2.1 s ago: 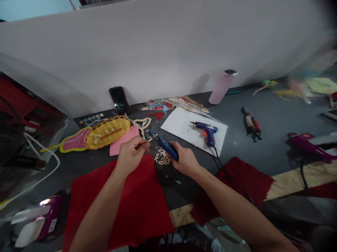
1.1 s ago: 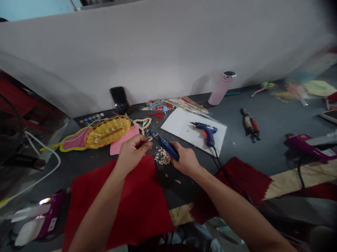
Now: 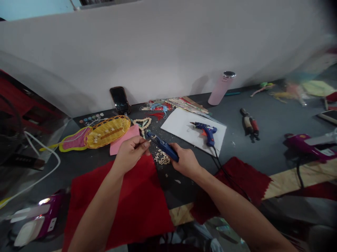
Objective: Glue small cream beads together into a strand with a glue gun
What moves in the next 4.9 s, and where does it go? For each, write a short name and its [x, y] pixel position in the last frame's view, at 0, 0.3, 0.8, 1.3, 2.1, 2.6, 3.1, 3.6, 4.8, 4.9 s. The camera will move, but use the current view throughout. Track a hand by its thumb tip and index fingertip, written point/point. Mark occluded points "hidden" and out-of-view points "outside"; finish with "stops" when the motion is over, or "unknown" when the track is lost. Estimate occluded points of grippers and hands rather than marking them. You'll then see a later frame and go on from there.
blue cutting pliers: [164, 146] [164, 144] [163, 146] [161, 146] [180, 126] [182, 126] [171, 136] [171, 137] stops
thin wooden stick: [147, 142] [148, 141] [147, 144] [148, 146] [151, 147] [167, 165] [146, 163] [146, 165] [143, 164] [143, 165]
left hand: [149, 144]/[148, 149] [148, 143]/[149, 144] [149, 144]/[147, 152] [151, 146]/[149, 150] [156, 151]/[154, 152] [184, 166]/[182, 165] [155, 152]/[154, 152] [153, 156]/[152, 154] [147, 150]/[150, 147] [148, 151]/[151, 148]
right hand: [171, 157]/[168, 146] [168, 156]/[167, 145] [170, 158]/[166, 146] [168, 157]/[167, 148] [177, 139]/[179, 134] [178, 139]/[179, 134] [173, 146]/[177, 134] [175, 144]/[176, 136] [169, 152]/[163, 152] [171, 150]/[164, 150]

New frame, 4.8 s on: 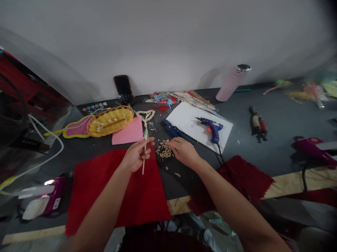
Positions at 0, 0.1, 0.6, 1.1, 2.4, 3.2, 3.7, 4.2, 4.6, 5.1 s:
thin wooden stick: [145, 155] [144, 156] [144, 156] [143, 160] [142, 163] [147, 163] [147, 166] [145, 168] [150, 159] [150, 157]
small cream bead: hidden hidden hidden hidden hidden [158, 147] [156, 148] [155, 151] stops
left hand: [149, 141]/[153, 139] [150, 143]/[154, 140] [151, 144]/[151, 139] [151, 148]/[151, 143] [150, 149]/[153, 145] [152, 151]/[154, 147] [154, 154]/[156, 151] [153, 155]/[154, 154] [153, 155]/[155, 156] [154, 154]/[155, 159]
right hand: [171, 145]/[165, 145] [173, 144]/[166, 143] [176, 145]/[167, 144] [176, 145]/[166, 143] [160, 147]/[156, 147] [159, 146]/[157, 147] [158, 148]/[157, 148] [157, 151]/[154, 150] [156, 152]/[153, 152] [156, 153]/[153, 152]

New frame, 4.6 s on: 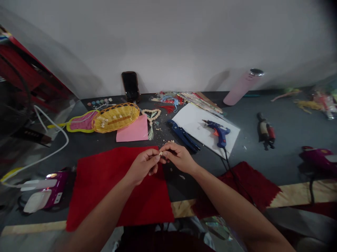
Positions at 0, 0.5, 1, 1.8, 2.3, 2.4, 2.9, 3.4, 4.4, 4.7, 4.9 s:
thin wooden stick: [156, 159] [157, 158] [156, 160] [157, 162] [157, 160] [157, 160] [157, 160] [157, 158] [149, 151] [150, 153] [150, 154]
left hand: [160, 155]/[162, 157] [161, 155]/[161, 159] [161, 155]/[162, 159] [161, 157]/[164, 162] [160, 157]/[163, 161] [160, 157]/[163, 161] [160, 157]/[163, 160] [160, 156]/[161, 159] [153, 135]/[154, 135] [152, 140]/[154, 139] [152, 140]/[154, 140]
right hand: [163, 153]/[160, 152] [163, 154]/[159, 153] [163, 153]/[160, 153] [164, 155]/[161, 156] [163, 154]/[160, 155] [163, 155]/[160, 155] [163, 155]/[160, 155] [163, 154]/[160, 154] [186, 139]/[187, 136] stops

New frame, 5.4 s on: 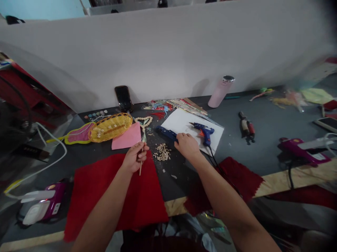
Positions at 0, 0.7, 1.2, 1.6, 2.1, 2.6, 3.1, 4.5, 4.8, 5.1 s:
blue cutting pliers: [170, 134] [170, 127] [161, 123] [160, 124] [169, 125] [161, 137] [150, 144] stops
thin wooden stick: [142, 158] [142, 158] [140, 160] [139, 160] [153, 145] [140, 141] [134, 144] stops
left hand: [144, 144]/[145, 145] [145, 144]/[146, 145] [143, 146]/[143, 145] [141, 142]/[141, 144] [157, 147]/[159, 148] [141, 142]/[143, 140] [138, 142]/[141, 143] [138, 144]/[138, 149] stops
right hand: [177, 141]/[178, 138] [172, 134]/[171, 136] [169, 138]/[167, 137] [170, 141]/[168, 138] [167, 150]/[162, 135] [167, 150]/[163, 132] [165, 155]/[157, 138] [163, 155]/[156, 141] stops

